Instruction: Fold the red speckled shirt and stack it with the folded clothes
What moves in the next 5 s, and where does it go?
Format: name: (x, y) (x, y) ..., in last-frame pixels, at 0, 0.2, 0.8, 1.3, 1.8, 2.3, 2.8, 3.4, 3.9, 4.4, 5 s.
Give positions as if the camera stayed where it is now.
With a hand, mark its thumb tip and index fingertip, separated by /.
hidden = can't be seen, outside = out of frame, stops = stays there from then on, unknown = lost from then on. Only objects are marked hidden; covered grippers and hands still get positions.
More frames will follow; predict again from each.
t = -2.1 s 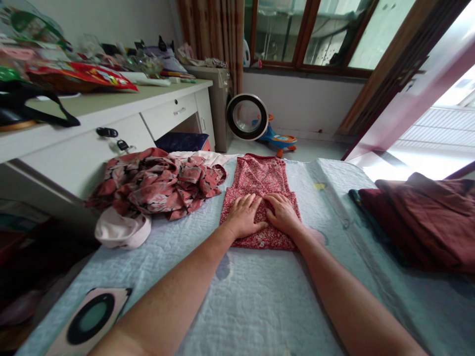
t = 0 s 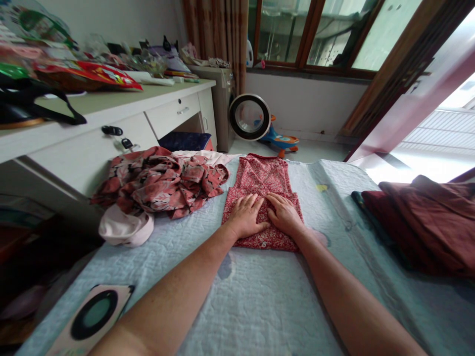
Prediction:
right hand: (269, 209)/(264, 197) (269, 209)/(266, 195) (272, 207)/(267, 202) (272, 206)/(269, 196) (271, 208)/(273, 193) (270, 207)/(263, 197) (269, 207)/(263, 197) (270, 207)/(269, 193) (280, 210)/(279, 199) (283, 229)/(282, 216) (296, 248)/(285, 229)

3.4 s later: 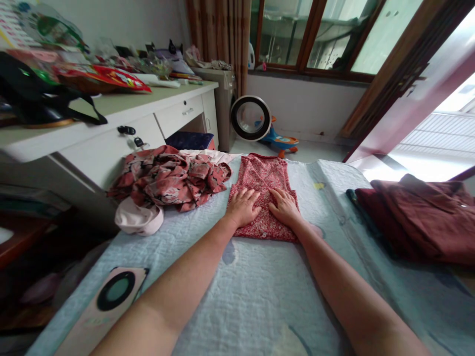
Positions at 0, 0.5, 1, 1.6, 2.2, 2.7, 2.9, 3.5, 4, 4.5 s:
left hand: (260, 208)/(259, 194) (261, 207)/(260, 194) (264, 237)/(264, 220) (234, 233)/(248, 223) (226, 223)/(238, 214) (227, 221)/(239, 211) (227, 220)/(238, 212) (226, 224)/(239, 215) (225, 225)/(241, 210) (232, 211)/(240, 208)
right hand: (270, 203)/(269, 190) (279, 205)/(279, 195) (282, 222)/(281, 211) (293, 239)/(283, 222) (302, 231)/(292, 222) (302, 234)/(294, 220) (300, 234)/(292, 218) (302, 232)/(294, 221) (299, 230)/(293, 215) (301, 216)/(293, 209)

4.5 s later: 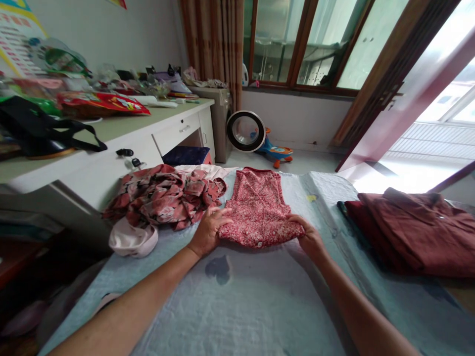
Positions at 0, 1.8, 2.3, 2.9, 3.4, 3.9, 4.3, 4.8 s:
red speckled shirt: (259, 209) (258, 185) (258, 184) (262, 183) (264, 227) (263, 273) stops
left hand: (227, 228)/(235, 224) (246, 178)/(239, 175) (250, 177)/(247, 177) (250, 175)/(249, 170) (245, 215)/(245, 200) (233, 275)/(231, 253) (226, 292)/(223, 276) (229, 286)/(232, 266)
right hand: (294, 230)/(286, 224) (277, 182)/(280, 180) (272, 180)/(272, 180) (276, 174)/(275, 171) (288, 213)/(287, 205) (293, 260)/(294, 247) (299, 278)/(300, 259) (292, 274)/(292, 256)

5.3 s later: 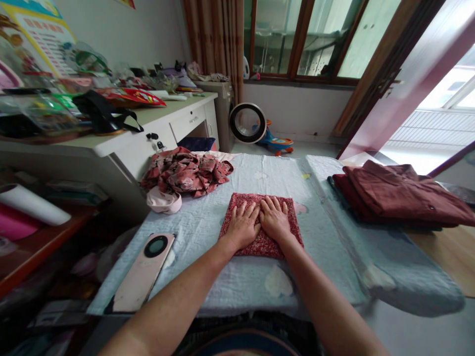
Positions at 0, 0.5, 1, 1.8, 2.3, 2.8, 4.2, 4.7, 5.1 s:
left hand: (259, 224)/(259, 208) (256, 205)/(259, 199) (259, 208)/(257, 198) (264, 212)/(262, 202) (264, 212)/(260, 200) (264, 213)/(259, 200) (255, 205)/(257, 203) (254, 203)/(252, 196) (253, 203)/(254, 204)
right hand: (261, 211)/(260, 201) (260, 209)/(261, 201) (263, 205)/(262, 200) (267, 206)/(262, 203) (268, 205)/(269, 197) (273, 201)/(269, 193) (262, 207)/(258, 202) stops

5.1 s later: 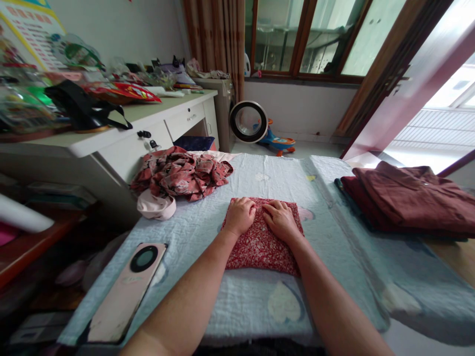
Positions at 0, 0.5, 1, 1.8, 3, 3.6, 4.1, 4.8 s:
left hand: (254, 208)/(255, 208) (259, 214)/(257, 209) (259, 213)/(258, 205) (260, 215)/(259, 205) stops
right hand: (264, 212)/(261, 208) (266, 211)/(261, 206) (266, 212)/(258, 209) (268, 212)/(263, 210) (269, 210)/(272, 201) (270, 211)/(267, 209) (269, 219)/(265, 208) (275, 217)/(273, 205)

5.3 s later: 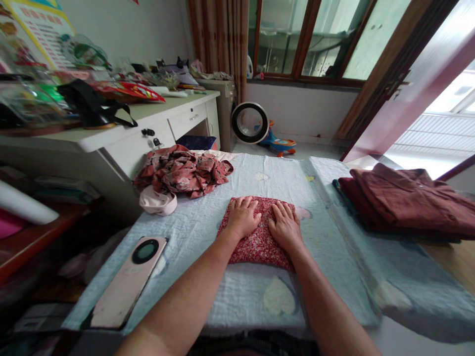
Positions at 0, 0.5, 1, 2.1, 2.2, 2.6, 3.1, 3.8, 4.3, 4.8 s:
left hand: (259, 214)/(258, 203) (258, 211)/(257, 203) (252, 204)/(249, 196) (246, 232)/(244, 214) (245, 229)/(242, 213) (253, 240)/(250, 220) (265, 234)/(259, 211) (268, 238)/(266, 218) stops
right hand: (272, 218)/(271, 206) (266, 220)/(260, 209) stops

